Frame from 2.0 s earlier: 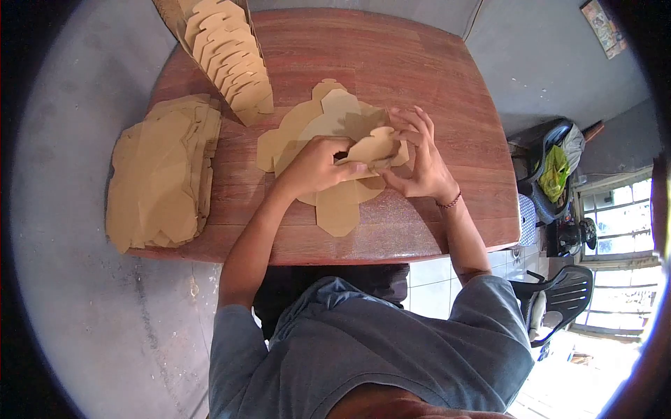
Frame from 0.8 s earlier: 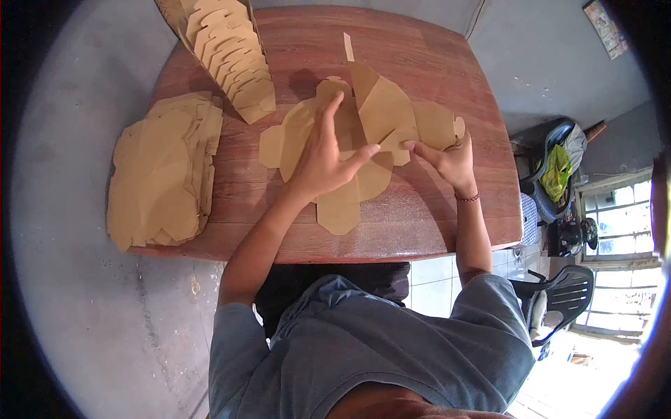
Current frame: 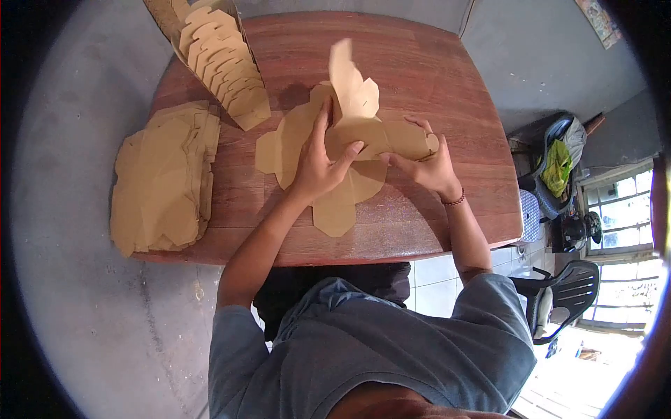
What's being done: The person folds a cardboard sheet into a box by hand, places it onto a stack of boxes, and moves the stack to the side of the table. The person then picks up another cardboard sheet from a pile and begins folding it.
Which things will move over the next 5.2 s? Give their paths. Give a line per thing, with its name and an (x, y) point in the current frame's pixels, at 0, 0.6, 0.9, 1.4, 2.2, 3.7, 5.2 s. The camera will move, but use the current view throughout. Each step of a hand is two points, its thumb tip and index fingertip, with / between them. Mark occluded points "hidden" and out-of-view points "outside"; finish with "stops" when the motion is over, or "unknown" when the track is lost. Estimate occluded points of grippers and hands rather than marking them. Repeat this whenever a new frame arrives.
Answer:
left hand: (358, 141)/(330, 97) (371, 166)/(364, 121) (369, 163)/(365, 120) (367, 160)/(362, 125) (362, 157)/(372, 138) (326, 126)/(334, 114) (306, 114)/(338, 115)
right hand: (385, 157)/(388, 136) (385, 159)/(388, 138) (383, 160)/(388, 135) (377, 168)/(383, 132) (376, 166)/(382, 137) (371, 168)/(362, 159) (416, 127)/(428, 98)

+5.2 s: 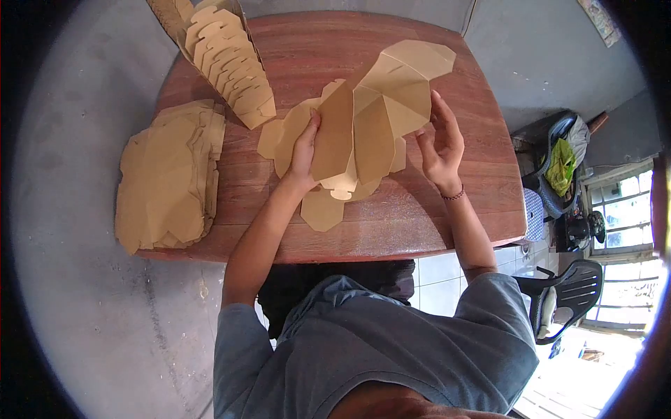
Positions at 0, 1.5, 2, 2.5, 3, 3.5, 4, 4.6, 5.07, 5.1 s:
folded brown cardboard box: (373, 120) (374, 132) (362, 147) (353, 133) (354, 132) (353, 132) (355, 126) (358, 120) (362, 135) (362, 136)
left hand: (311, 112)/(343, 113) (318, 106)/(331, 105) (356, 134)/(360, 130) (350, 135)/(352, 128) (347, 129)/(349, 119) (347, 129)/(349, 119) (348, 147)/(351, 126) (363, 147)/(356, 126) (357, 155)/(354, 129) (356, 156)/(354, 129)
right hand: (420, 125)/(431, 95) (408, 143)/(403, 134) (378, 163)/(384, 161) (370, 156)/(369, 138) (371, 165)/(366, 142) (372, 166)/(365, 141) (367, 162)/(359, 129) (367, 152)/(370, 115) (401, 131)/(400, 115) (400, 134)/(397, 118)

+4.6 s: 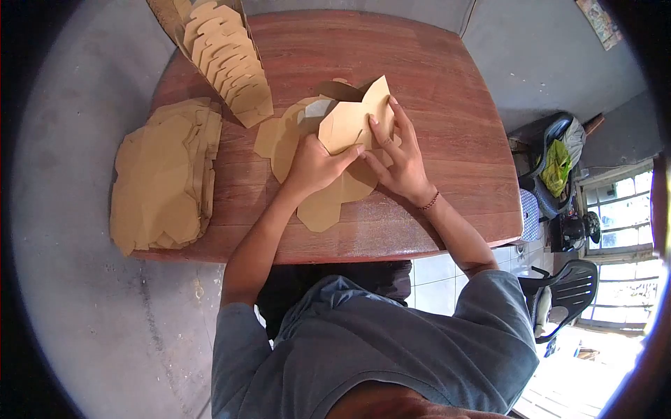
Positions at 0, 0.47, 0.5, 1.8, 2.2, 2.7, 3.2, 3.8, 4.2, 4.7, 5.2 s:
folded brown cardboard box: (358, 120) (361, 135) (361, 136) (353, 137) (353, 136) (353, 134) (358, 132) (356, 140) (355, 146) stops
left hand: (363, 148)/(356, 126) (356, 156)/(353, 129) (355, 156)/(353, 129) (354, 167)/(355, 157) (353, 169)/(354, 155) (351, 167)/(353, 152) (357, 151)/(352, 130) (359, 154)/(358, 129) (352, 154)/(355, 127) (345, 146)/(352, 130) (357, 156)/(354, 137)
right hand: (366, 153)/(370, 115) (400, 132)/(399, 115) (399, 135)/(397, 119) (379, 159)/(390, 150) (379, 159)/(392, 151) (376, 160)/(381, 149) (366, 170)/(369, 131) (367, 176)/(371, 148) (369, 179)/(372, 151) (368, 180)/(373, 145) (366, 178)/(367, 143)

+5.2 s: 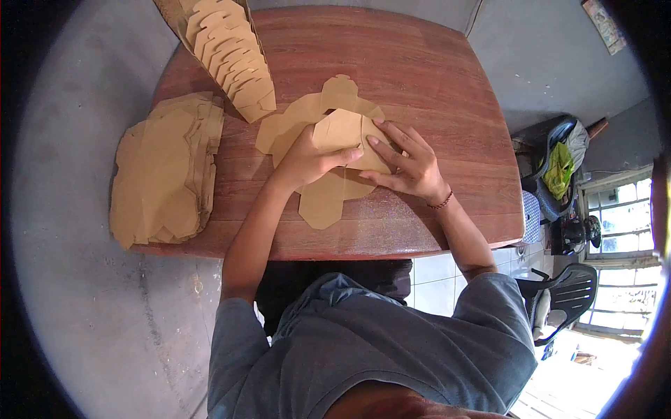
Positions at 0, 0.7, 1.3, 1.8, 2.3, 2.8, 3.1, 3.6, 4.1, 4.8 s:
folded brown cardboard box: (352, 141) (355, 141) (357, 138) (356, 137) (397, 98) (370, 110) (369, 111) (374, 124) (366, 109) outside
left hand: (360, 153)/(357, 134) (361, 153)/(359, 134) (337, 143)/(350, 118) (307, 136)/(348, 119) (370, 154)/(312, 86) (385, 154)/(330, 107) (381, 154)/(329, 106) (366, 160)/(336, 104) (354, 142)/(329, 91) (215, 32)/(191, 21)
right hand: (369, 175)/(371, 140) (361, 174)/(367, 129) (369, 171)/(380, 121) (369, 173)/(377, 123) (436, 105)/(409, 104) (409, 122)/(384, 116) (403, 120)/(386, 110) (379, 160)/(408, 104) (373, 145)/(396, 95) outside

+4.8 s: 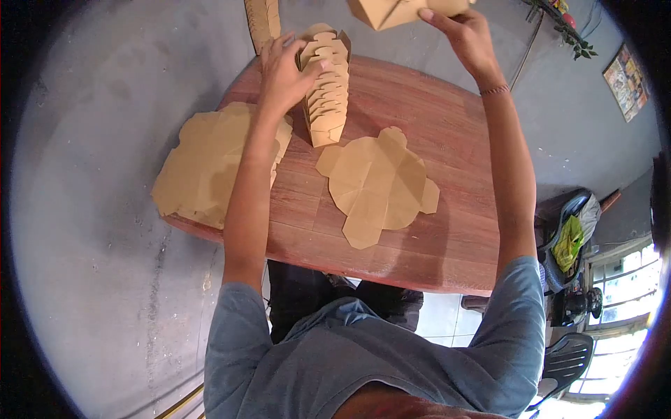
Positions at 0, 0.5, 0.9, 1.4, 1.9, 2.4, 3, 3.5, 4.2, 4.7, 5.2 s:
folded brown cardboard box: (398, 10) (338, 21) (327, 30) (322, 28) (330, 28) (320, 32) hidden hidden hidden hidden hidden
left hand: (323, 63)/(304, 45) (323, 71)/(314, 62) (324, 71)/(318, 58) (293, 12)/(300, 9) (305, 25)/(316, 21) (293, 34)/(305, 25) (299, 72)/(276, 48) (323, 107)/(299, 93) (315, 107)/(304, 97) (305, 110)/(305, 105) (290, 115)/(302, 108)
right hand: (427, 13)/(432, 14) (362, 21)/(360, 17) (348, 44)/(356, 35) (340, 42)/(334, 31) (350, 29)/(341, 19) (340, 31)/(331, 24) (346, 50)/(356, 27) (331, 137)/(336, 88) (322, 136)/(329, 89) (320, 137)/(332, 88) (319, 139)/(335, 89)

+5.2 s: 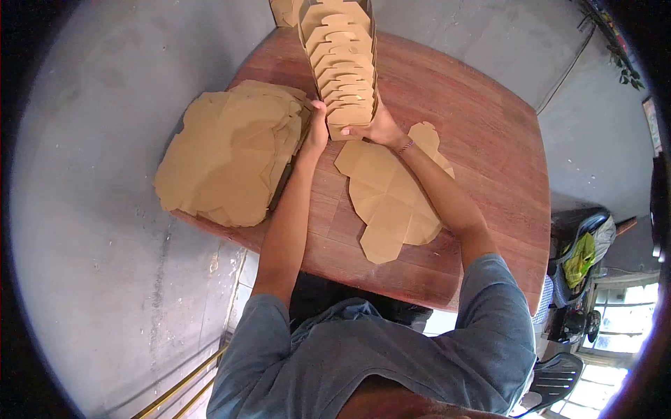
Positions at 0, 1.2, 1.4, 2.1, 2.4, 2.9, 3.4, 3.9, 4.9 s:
flat die-cut cardboard sheet: (394, 192) (394, 192) (394, 192) (394, 192) (394, 192) (394, 192) (394, 192) (394, 192) (415, 190)
stack of nested cardboard boxes: (342, 68) (377, 60) (394, 61) (417, 56) (407, 57) (369, 65) (362, 61) (361, 60) (370, 66)
left hand: (310, 102)/(324, 91) (361, 104)/(332, 98) (373, 114)/(338, 92) (387, 131)/(356, 96) (368, 113)/(351, 91) (343, 94)/(327, 89) (340, 98)/(325, 87) (343, 104)/(320, 94) (414, 160)/(400, 165)
right hand: (342, 134)/(365, 75) (367, 117)/(375, 74) (387, 107)/(383, 79) (426, 108)/(404, 81) (400, 104)/(390, 78) (363, 120)/(371, 76) (352, 115)/(382, 77) (338, 109)/(390, 83) (462, 180)/(471, 173)

